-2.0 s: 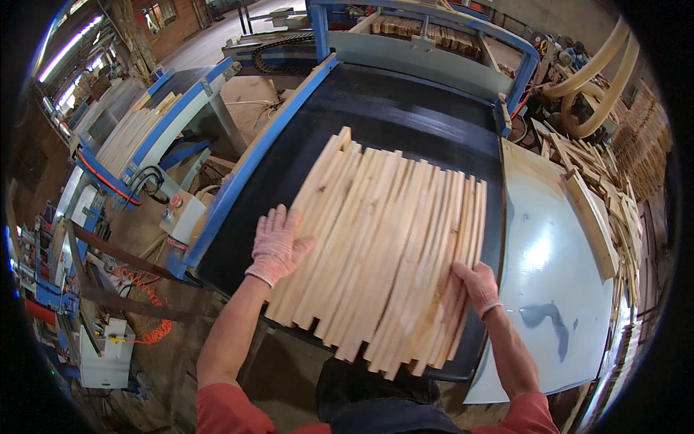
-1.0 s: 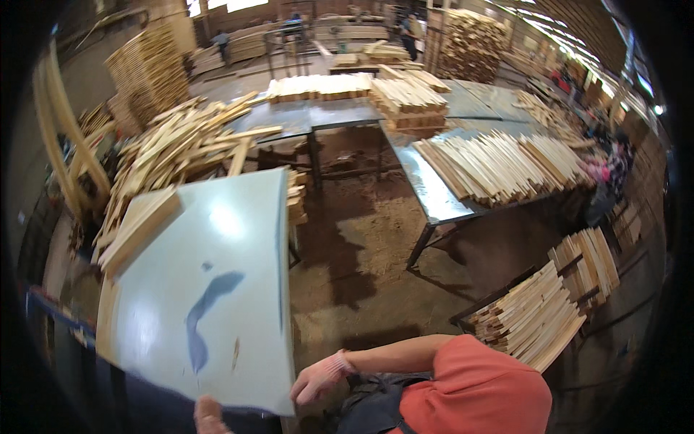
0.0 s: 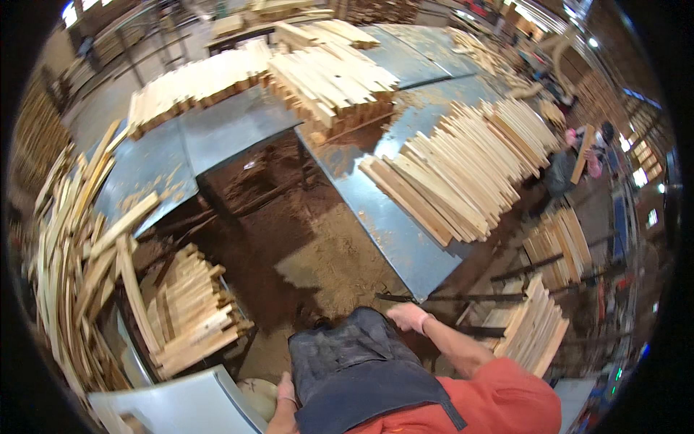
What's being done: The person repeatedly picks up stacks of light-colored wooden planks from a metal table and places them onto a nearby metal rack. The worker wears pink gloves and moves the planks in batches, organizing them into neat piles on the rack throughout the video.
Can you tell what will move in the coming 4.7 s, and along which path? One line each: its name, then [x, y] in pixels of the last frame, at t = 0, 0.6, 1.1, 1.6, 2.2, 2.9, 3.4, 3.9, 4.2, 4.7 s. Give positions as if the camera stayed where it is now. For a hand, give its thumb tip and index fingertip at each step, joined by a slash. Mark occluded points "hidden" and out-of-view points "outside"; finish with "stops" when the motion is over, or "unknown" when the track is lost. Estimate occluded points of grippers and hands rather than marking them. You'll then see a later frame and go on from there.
bundle of light wooden planks: [331, 76] [331, 76] [331, 76] [307, 87] [297, 86] [230, 88] [171, 323] outside outside hidden
left hand: [287, 371]/[296, 379] [235, 179]/[240, 185] [280, 108]/[267, 120] [280, 107]/[277, 115] [265, 103]/[266, 110] [217, 133]/[207, 138] [245, 374]/[228, 373] outside outside unknown
right hand: [391, 320]/[390, 317] [307, 120]/[313, 121] [354, 61]/[365, 59] [350, 65]/[359, 78] [340, 79]/[348, 88] [279, 68]/[291, 75] [155, 198]/[174, 188] [209, 432]/[200, 403] outside unknown

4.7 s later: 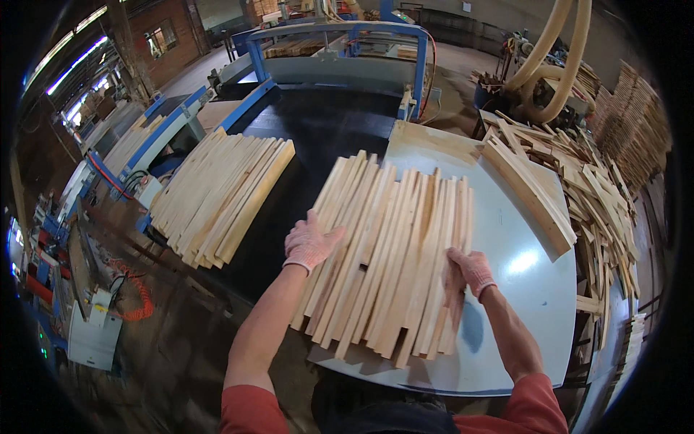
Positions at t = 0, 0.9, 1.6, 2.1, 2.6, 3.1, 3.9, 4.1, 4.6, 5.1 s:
bundle of light wooden planks: [385, 255] [296, 222] [297, 225] [268, 217] [291, 228] [293, 153] hidden hidden hidden hidden
left hand: [341, 232]/[306, 213] [329, 252]/[328, 215] [336, 263]/[340, 231] [180, 187]/[161, 171] [163, 203]/[169, 190] [231, 341]/[244, 348] [289, 373]/[280, 366] [321, 412]/[316, 406] outside [183, 424]/[189, 422]
right hand: [449, 251]/[455, 265] [353, 234]/[400, 215] [391, 248]/[431, 230] [361, 243]/[370, 243] [353, 221]/[373, 233] [281, 351]/[276, 354] [230, 431]/[227, 425] [207, 413]/[206, 405] [188, 367]/[190, 366] [196, 301]/[202, 301]

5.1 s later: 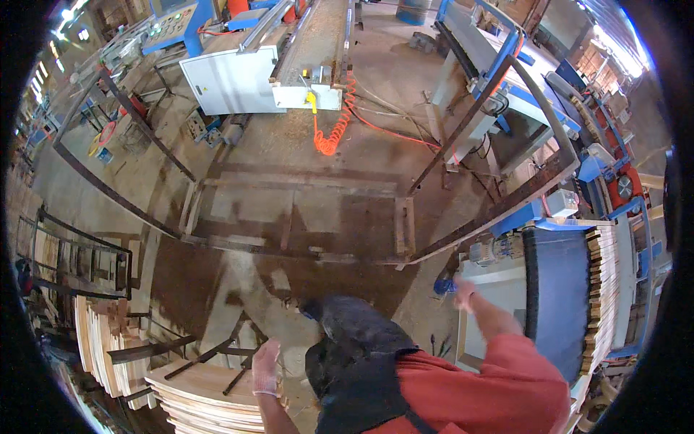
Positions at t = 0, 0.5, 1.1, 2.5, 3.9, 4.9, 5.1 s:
dark metal rack frame: [293, 219] [293, 219] [257, 218] [149, 203] [73, 214] [42, 298] [42, 298]
bundle of light wooden planks: [95, 342] [95, 342] [95, 342] [95, 342] [95, 342] [110, 364] [115, 366]
left hand: [272, 346]/[275, 343] [351, 403]/[355, 401] [304, 315]/[304, 314] [164, 190]/[160, 196] [107, 319]/[115, 324] [115, 378]/[125, 383] [120, 366]/[133, 376]
right hand: [450, 287]/[448, 287] [476, 226]/[475, 233] [507, 177]/[490, 178] [135, 191]/[140, 172] [92, 238]/[97, 235] [108, 374]/[109, 373] [97, 363]/[98, 367]

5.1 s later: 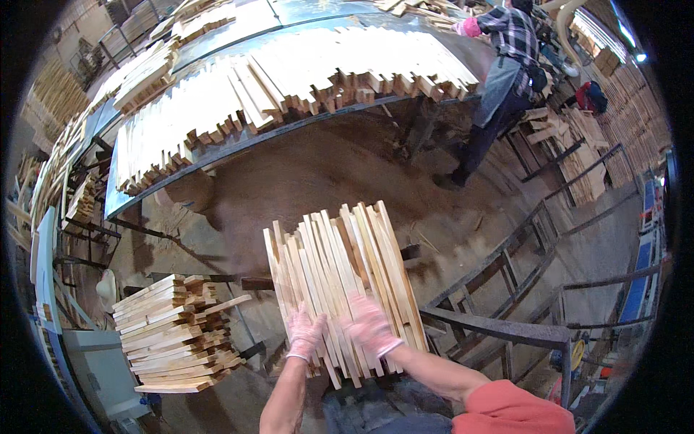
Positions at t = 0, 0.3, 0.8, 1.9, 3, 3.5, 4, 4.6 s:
bundle of light wooden planks: [345, 291] [344, 290] [345, 296] outside hidden hidden hidden hidden
left hand: [319, 316]/[302, 305] [331, 314]/[301, 301] [336, 320]/[312, 304] unknown
right hand: [342, 317]/[354, 290] [398, 271]/[407, 276] [400, 263]/[408, 275] [153, 410]/[151, 393] [88, 397]/[101, 407] [78, 392]/[89, 400] [68, 373]/[74, 375] [62, 360]/[68, 362]

